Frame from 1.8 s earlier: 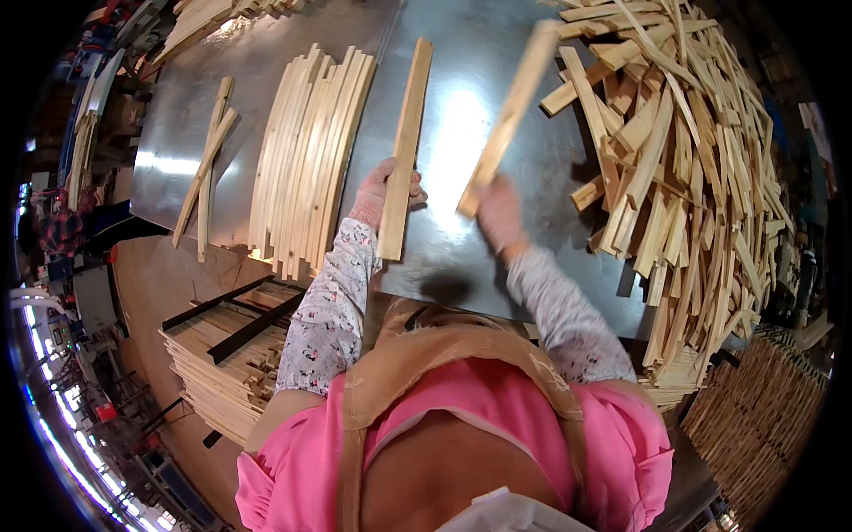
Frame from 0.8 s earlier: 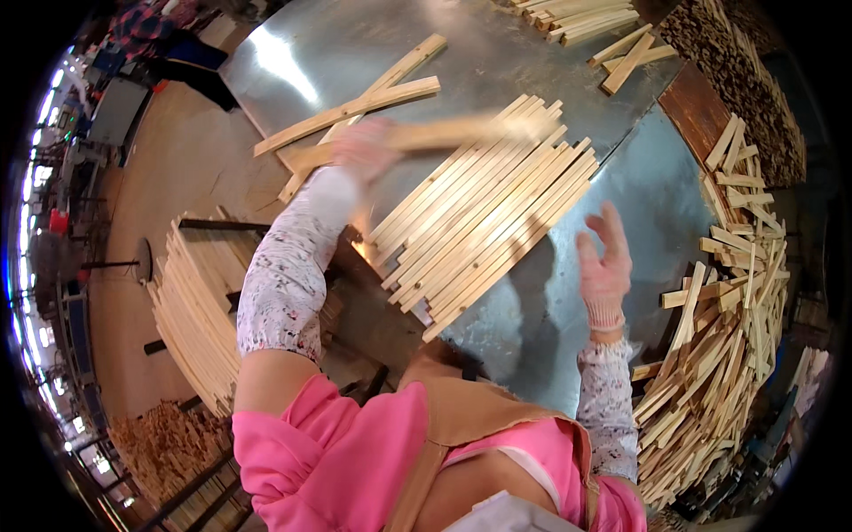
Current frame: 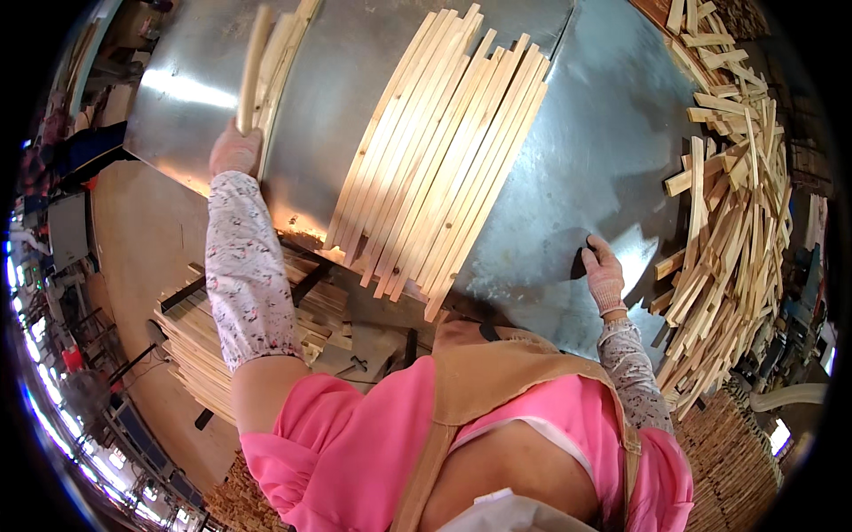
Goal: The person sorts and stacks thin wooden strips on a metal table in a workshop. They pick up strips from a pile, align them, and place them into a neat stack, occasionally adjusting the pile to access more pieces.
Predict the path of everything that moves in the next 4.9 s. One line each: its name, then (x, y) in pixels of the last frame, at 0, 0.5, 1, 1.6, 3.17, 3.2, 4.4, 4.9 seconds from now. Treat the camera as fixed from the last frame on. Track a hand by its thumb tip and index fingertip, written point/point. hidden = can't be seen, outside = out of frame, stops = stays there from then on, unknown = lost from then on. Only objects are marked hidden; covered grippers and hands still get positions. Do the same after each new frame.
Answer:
light wooden strip: (252, 73) (255, 76) (271, 134) stops
light wooden strip: (270, 77) (269, 76) (282, 144) stops
light wooden strip: (286, 73) (289, 61) (278, 116) stops
light wooden strip: hidden hidden (696, 194) (570, 154) (343, 528) (369, 525) hidden hidden
light wooden strip: hidden hidden hidden hidden (536, 193) (517, 194) (648, 207) (501, 156)
left hand: (257, 131)/(232, 120) (269, 136)/(247, 125) (280, 145)/(252, 124) (538, 183)/(523, 149) (357, 516)/(360, 510) (373, 516)/(376, 510) (568, 262)/(566, 240) (471, 245)/(464, 203)
right hand: (585, 250)/(589, 238) (582, 251)/(583, 240) (658, 225)/(673, 217) (661, 198)/(670, 191) (513, 241)/(524, 218) (494, 246)/(506, 221) (622, 231)/(618, 226) (688, 286)/(676, 270)

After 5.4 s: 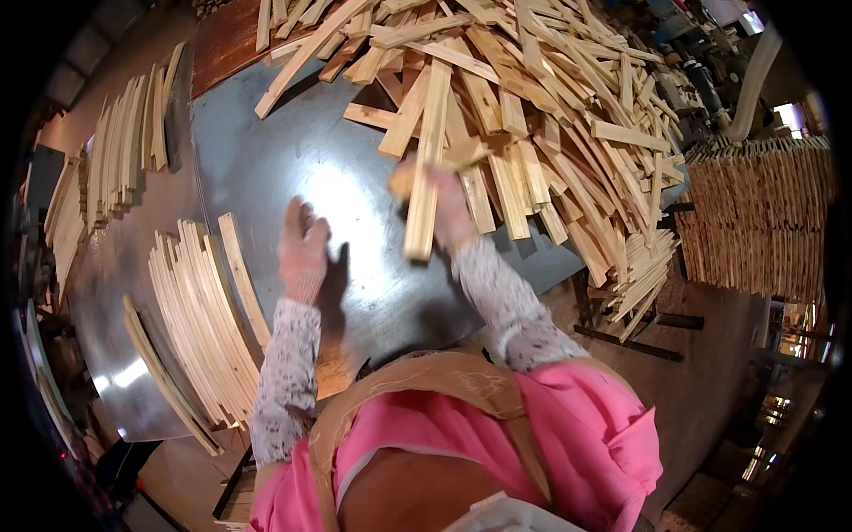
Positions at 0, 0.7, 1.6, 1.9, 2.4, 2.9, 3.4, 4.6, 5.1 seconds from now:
light wooden strip: (429, 160) (289, 292) hidden hidden hidden hidden hidden hidden hidden
light wooden strip: (446, 162) (311, 284) hidden hidden hidden hidden hidden hidden hidden
light wooden strip: (309, 51) (309, 51) (309, 51) (329, 40) (280, 231) (255, 311) hidden hidden hidden
light wooden strip: hidden hidden hidden (375, 64) (318, 234) (262, 306) hidden hidden hidden
light wooden strip: hidden hidden hidden hidden (332, 196) (331, 239) (286, 304) hidden hidden
light wooden strip: hidden hidden hidden hidden (366, 183) (366, 183) (339, 220) hidden hidden
light wooden strip: hidden hidden hidden hidden hidden hidden hidden (418, 105) (408, 241)
left hand: (319, 225)/(295, 206) (298, 276)/(283, 278) (258, 203)/(236, 179) (282, 109)/(265, 90) (314, 291)/(300, 282) (324, 358)/(296, 342) (362, 335)/(347, 314) (338, 268)/(312, 247) (418, 289)/(396, 273)
right hand: (421, 170)/(406, 172) (353, 353)/(349, 318) (351, 133)/(347, 135) (365, 73)/(368, 77) (362, 319)/(358, 296) (325, 317)/(324, 298) (338, 291)/(352, 258) (447, 52)/(426, 64) (414, 238)/(409, 218)

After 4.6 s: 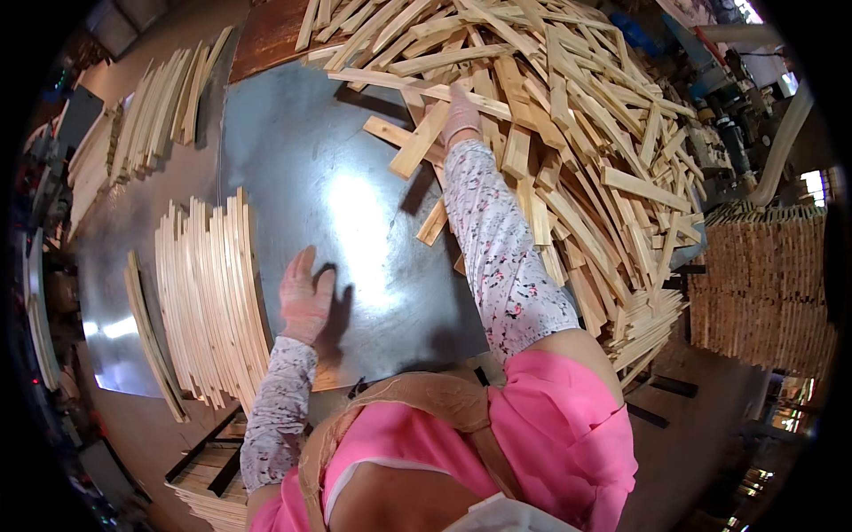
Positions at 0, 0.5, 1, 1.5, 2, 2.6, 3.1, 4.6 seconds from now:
light wooden strip: (429, 130) (399, 261) (260, 307) hidden hidden hidden hidden hidden
light wooden strip: hidden (418, 278) (350, 258) (286, 279) (257, 304) hidden hidden hidden
light wooden strip: hidden (420, 193) (420, 193) (409, 208) (271, 299) (285, 305) hidden hidden
light wooden strip: hidden hidden hidden hidden hidden (468, 210) (344, 297) hidden
knotty wooden strip: hidden hidden hidden hidden hidden (485, 198) (359, 270) hidden
light wooden strip: hidden hidden hidden hidden hidden (501, 180) (393, 253) (289, 305)
light wooden strip: hidden hidden hidden hidden hidden hidden (426, 199) (346, 218)
left hand: (327, 275)/(307, 251) (400, 309)/(384, 291) (321, 306)/(296, 289) (293, 339)/(273, 325) (298, 346)/(270, 326) (480, 198)/(479, 204) (379, 334)/(386, 328) (386, 258)/(382, 258)
right hand: (464, 82)/(445, 92) (405, 259)/(404, 239) (354, 273)/(363, 249) (398, 236)/(403, 219) (403, 267)/(406, 247) (491, 198)/(510, 194) (398, 327)/(402, 296) (388, 253)/(394, 219)

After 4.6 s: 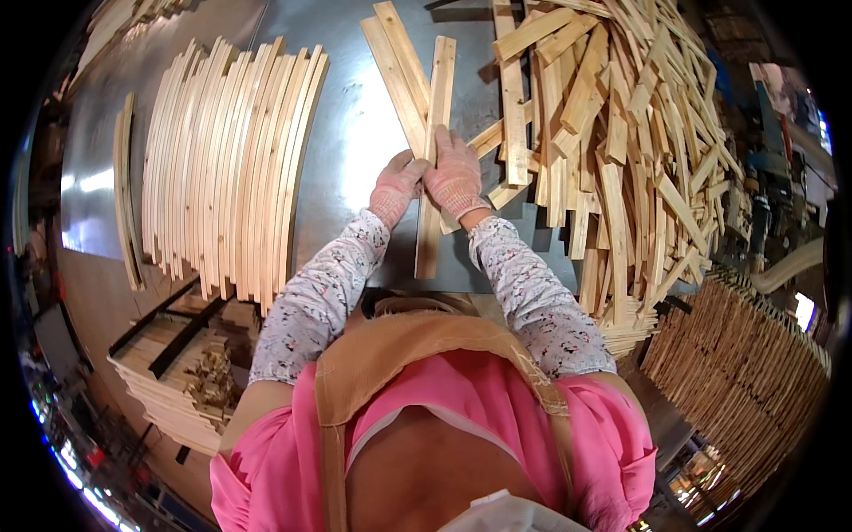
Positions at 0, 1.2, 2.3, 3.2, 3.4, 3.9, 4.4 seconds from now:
light wooden strip: (399, 100) (294, 190) hidden hidden hidden hidden hidden
knotty wooden strip: (413, 73) (392, 134) hidden hidden hidden hidden hidden
light wooden strip: (435, 157) (417, 143) (505, 157) (625, 323) hidden hidden hidden
light wooden strip: hidden hidden hidden (601, 245) (620, 291) (657, 194) (554, 135)
long curved wooden strip: hidden hidden hidden (680, 202) (680, 202) (662, 192) (552, 151)
light wooden strip: hidden hidden hidden (634, 246) (634, 246) (666, 229) (637, 116)
left hand: (426, 158)/(416, 157) (341, 222)/(328, 194) (439, 261)/(441, 236) (591, 231)/(614, 219) (614, 276)/(630, 255) (662, 209)/(671, 188) (559, 210)/(534, 173)
right hand: (428, 154)/(450, 122) (418, 183)/(417, 175) (499, 200)/(508, 183) (615, 300)/(611, 301) (642, 319)/(639, 321) (662, 269)/(678, 266) (676, 204)/(686, 186)

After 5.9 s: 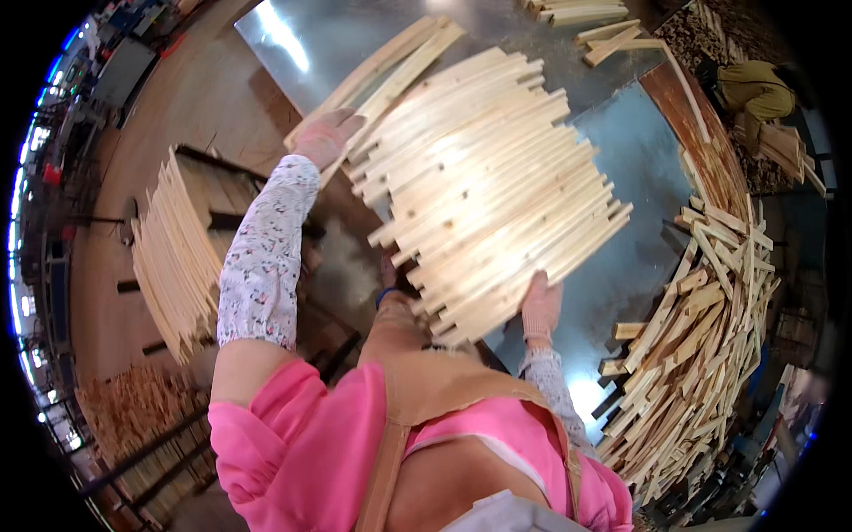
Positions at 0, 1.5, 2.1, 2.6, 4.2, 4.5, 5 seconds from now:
row of aligned wooden strips: (486, 193) (486, 193) (486, 193) (523, 193) (544, 221) (493, 229) (494, 193)
left hand: (362, 122)/(352, 111) (207, 214)/(190, 229) (371, 200)/(358, 187) (420, 220)/(413, 197) (464, 125)/(475, 100) (401, 175)/(431, 155) (440, 126)/(437, 107)
right hand: (542, 274)/(551, 281) (552, 288)/(558, 284) (553, 277)/(564, 288) (602, 227)/(605, 234) (608, 306)/(621, 300) (552, 328)/(563, 322) (519, 281)/(530, 276)

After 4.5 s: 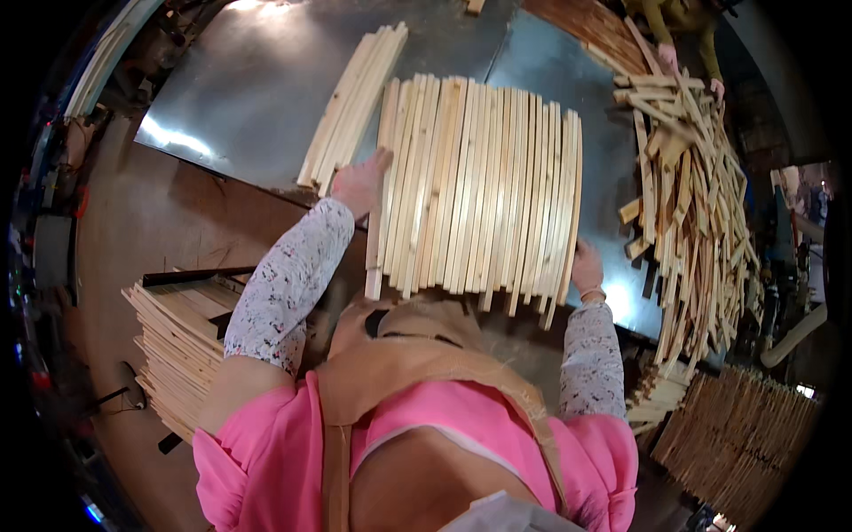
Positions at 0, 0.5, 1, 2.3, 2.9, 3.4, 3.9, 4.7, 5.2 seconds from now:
row of aligned wooden strips: (477, 189) (459, 159) (337, 125) (274, 113) stops
small bunch of wooden strips: (350, 106) (350, 106) (258, 66) hidden hidden hidden hidden hidden hidden
light wooden strip: hidden hidden hidden (642, 182) (577, 166) (475, 147) (404, 150) (301, 134) (301, 134)
light wooden strip: hidden hidden hidden (671, 186) (606, 194) (514, 161) (515, 151) (445, 139) (384, 109)
light wooden strip: hidden hidden hidden hidden (611, 207) (525, 182) (530, 173) (483, 158) (332, 137)
overlapping wooden strips: hidden hidden hidden hidden (625, 202) (559, 165) stops
left hand: (371, 187)/(386, 156) (381, 127)/(367, 113) (260, 118)/(244, 113) (647, 206)/(630, 191) (579, 232)/(572, 228) (476, 198)/(478, 207) (366, 159)/(358, 130) (441, 181)/(441, 191) (369, 200)/(336, 171)
right hand: (570, 244)/(575, 235) (523, 220)/(527, 212) (393, 174)/(400, 161) (664, 214)/(675, 212) (601, 213)/(620, 196) (528, 185)/(537, 162) (508, 160)/(517, 143) (487, 159)/(483, 159) (357, 149)/(350, 149)

